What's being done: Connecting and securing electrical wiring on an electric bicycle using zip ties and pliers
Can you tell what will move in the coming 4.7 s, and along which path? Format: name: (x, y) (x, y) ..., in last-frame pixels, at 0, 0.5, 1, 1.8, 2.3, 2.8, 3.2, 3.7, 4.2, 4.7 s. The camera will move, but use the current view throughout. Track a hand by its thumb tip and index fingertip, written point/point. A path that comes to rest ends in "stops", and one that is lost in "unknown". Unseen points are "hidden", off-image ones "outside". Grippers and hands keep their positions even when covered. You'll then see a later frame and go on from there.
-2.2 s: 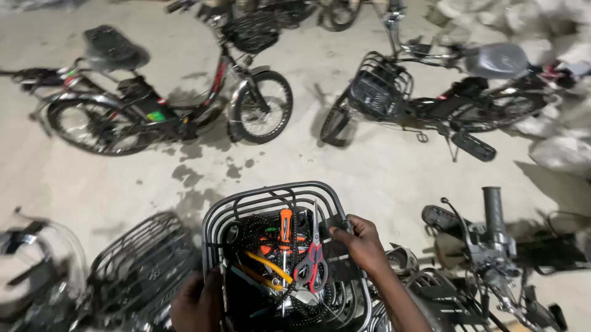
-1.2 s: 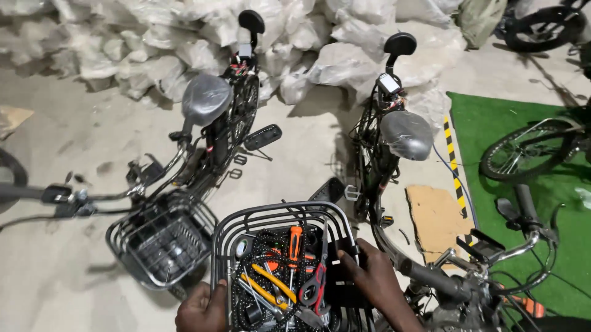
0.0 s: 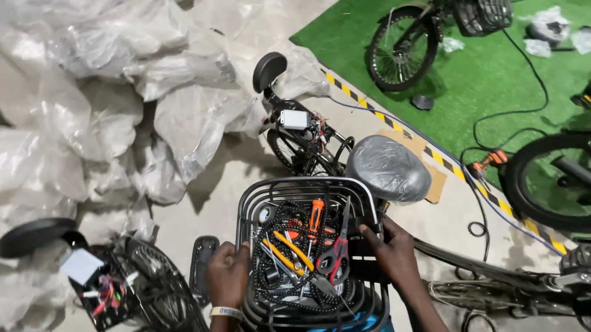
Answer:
black wire basket of tools: (309, 255) (276, 164) (281, 159) (288, 236) (300, 233) (309, 225) (309, 226) (304, 220) stops
red-handled scissors: (338, 251) (338, 251) (338, 251) (338, 251) (338, 251) (338, 251) (315, 235) (308, 226) (294, 227) (328, 164)
left hand: (242, 244)/(239, 266) (227, 144)/(214, 156) (253, 124)/(245, 128) (279, 212)/(278, 208) (293, 212)/(293, 211) (297, 215)/(296, 210) (300, 217)/(300, 213) (313, 224)/(314, 221) (317, 213)/(319, 216) (338, 123)/(340, 123)
right hand: (365, 231)/(366, 229) (319, 146)/(322, 153) (314, 157)/(311, 170) (305, 259)/(302, 266) (311, 251)/(308, 258) (318, 236)/(321, 245) (308, 235)/(311, 236) (301, 229)/(303, 228) (290, 228)/(296, 227) (316, 172)/(324, 168)

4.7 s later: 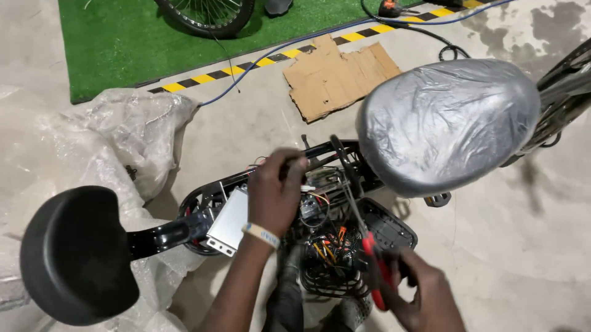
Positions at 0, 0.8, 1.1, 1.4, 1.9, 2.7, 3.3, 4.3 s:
red-handled scissors: (369, 244) (225, 85) (214, 70) (214, 68) (237, 94) (372, 305) (363, 281) hidden
thin white zip tie: (309, 151) (285, 132) (286, 132) (286, 131) (266, 122) hidden hidden hidden
left hand: (302, 163)/(303, 158) (288, 141)/(292, 139) (291, 141)/(293, 139) (290, 141)/(293, 139) (271, 126)/(271, 132) (339, 286)/(337, 292) (321, 295)/(325, 287) (318, 254)/(317, 249)
right hand: (378, 290)/(379, 263) (312, 152)/(334, 149) (307, 144)/(329, 142) (307, 140)/(328, 138) (321, 171)/(333, 158) (366, 306)/(364, 299) (362, 283)/(358, 293) (347, 256)/(352, 252)

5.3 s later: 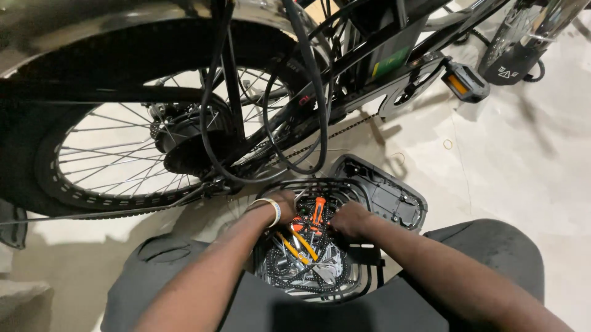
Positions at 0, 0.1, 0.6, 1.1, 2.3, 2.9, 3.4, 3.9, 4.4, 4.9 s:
left hand: (292, 212)/(290, 211) (292, 213)/(290, 211) (301, 226)/(296, 227) (293, 220)/(291, 221) (298, 221)/(294, 213) (241, 211)/(229, 208) (289, 195)/(280, 194) (302, 175)/(306, 171) (302, 188)/(301, 183) (314, 196)/(308, 196)
right hand: (337, 220)/(341, 227) (338, 228)/(344, 232) (336, 235)/(339, 236) (344, 228)/(345, 228) (320, 172)/(326, 166) (305, 176)/(308, 166) (333, 175)/(332, 175) (345, 166)/(332, 151) (343, 171)/(337, 157) (360, 143)/(354, 144)

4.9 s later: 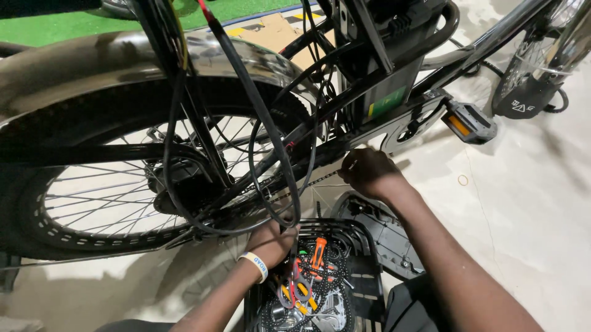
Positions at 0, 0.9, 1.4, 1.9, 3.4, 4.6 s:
left hand: (299, 228)/(296, 227) (280, 247)/(262, 241) (288, 259)/(268, 240) (284, 244)/(267, 233) (262, 272)/(260, 267) (281, 242)/(270, 248)
right hand: (348, 174)/(342, 174) (322, 174)/(316, 173) (303, 189)/(307, 184) (299, 165)/(299, 163) (322, 235)/(319, 217) (302, 219)/(308, 211)

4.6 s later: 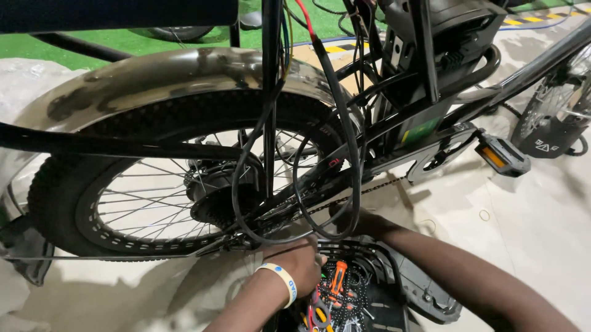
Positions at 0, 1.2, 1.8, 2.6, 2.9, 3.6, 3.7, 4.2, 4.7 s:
looped black cable: (356, 171) (425, 136) (358, 206) (337, 187) (364, 200) (363, 155) (412, 192) (414, 175) (393, 181)
left hand: (319, 258)/(307, 263) (292, 263)/(272, 277) (289, 208)/(311, 228) (296, 219)/(297, 242) (438, 176)/(413, 152) unknown
right hand: (329, 237)/(333, 229) (457, 142)/(444, 126) (369, 260)/(361, 252) (424, 122)/(433, 102) (519, 117)/(513, 103) (586, 10)/outside (576, 34)/(580, 44) outside outside

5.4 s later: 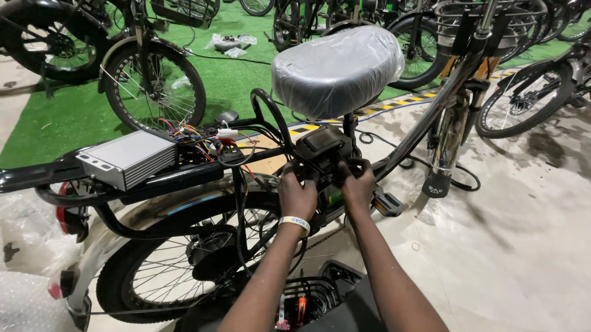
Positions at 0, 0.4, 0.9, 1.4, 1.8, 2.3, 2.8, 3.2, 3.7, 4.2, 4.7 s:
silver controller box: (128, 159) (128, 159) (128, 159) (128, 159) (128, 159) (128, 159) (128, 159) (111, 156) (98, 140) (95, 144) (95, 144)
looped black cable: (307, 226) (306, 225) (307, 224) (309, 226) (308, 229) (305, 232) (241, 214) (265, 187) (272, 177) (255, 161) (254, 165)
left hand: (307, 178)/(299, 164) (302, 176)/(307, 180) (305, 179)/(310, 186) (308, 171)/(311, 177) (307, 179)/(308, 177) (296, 182)/(303, 178) (214, 195)/(220, 183) (162, 166)/(131, 132) (147, 164)/(133, 120) (179, 143)/(190, 127) (176, 140)/(187, 131)
right hand: (345, 164)/(351, 164) (342, 160)/(351, 163) (341, 164)/(352, 167) (339, 157)/(347, 156) (338, 157)/(351, 158) (335, 176)/(351, 167) (252, 220)/(256, 205) (262, 195)/(250, 181) (270, 194)/(256, 170) (230, 160)/(232, 163) (245, 166)/(240, 152)

